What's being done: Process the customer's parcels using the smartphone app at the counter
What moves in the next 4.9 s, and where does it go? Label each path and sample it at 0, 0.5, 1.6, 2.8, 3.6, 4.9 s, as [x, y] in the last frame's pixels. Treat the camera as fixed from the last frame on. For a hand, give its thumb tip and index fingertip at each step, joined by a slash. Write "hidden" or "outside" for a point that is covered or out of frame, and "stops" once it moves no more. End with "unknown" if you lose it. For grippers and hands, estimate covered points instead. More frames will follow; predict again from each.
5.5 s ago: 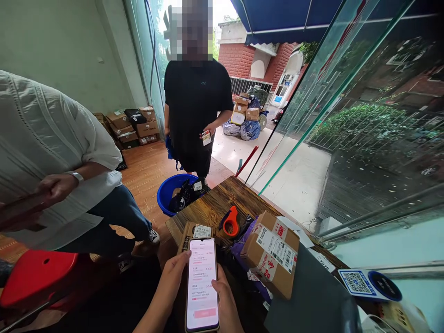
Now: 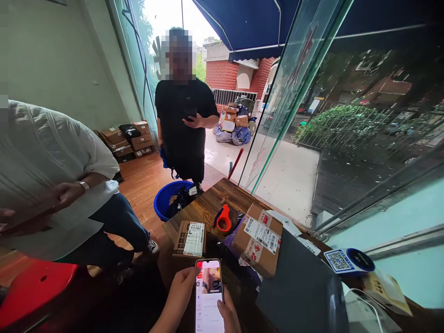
smartphone: [209, 298] [211, 301] [204, 306] [210, 327] [206, 321] [200, 314]
left hand: [203, 265]/[202, 282] [204, 308]/[211, 278] outside/[193, 279] outside/[199, 287] outside/[196, 281] outside/[192, 279]
right hand: [220, 298]/[212, 280] [223, 289]/[216, 275] [205, 328]/[208, 279] [228, 300]/[215, 292] [219, 299]/[212, 290] outside/[206, 323]

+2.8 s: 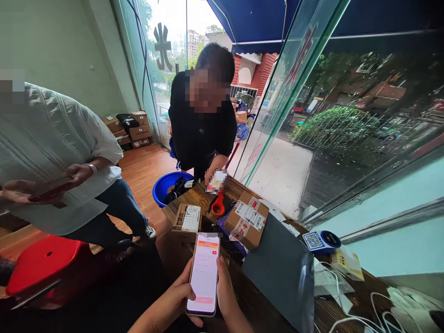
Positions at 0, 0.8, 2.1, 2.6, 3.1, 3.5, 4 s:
smartphone: [204, 275] [201, 270] [196, 266] [196, 266] [196, 265] [196, 265] [200, 262]
left hand: [191, 300]/[195, 251] [189, 296]/[193, 247] [181, 289]/[190, 244] [180, 290]/[187, 244] [181, 289]/[191, 243] [184, 287]/[189, 247] [188, 280]/[193, 244]
right hand: [218, 256]/[208, 254] [212, 254]/[207, 251] [210, 292]/[201, 268] [210, 293]/[200, 274] [214, 263]/[212, 247] [204, 256]/[198, 257] [207, 254]/[201, 259]

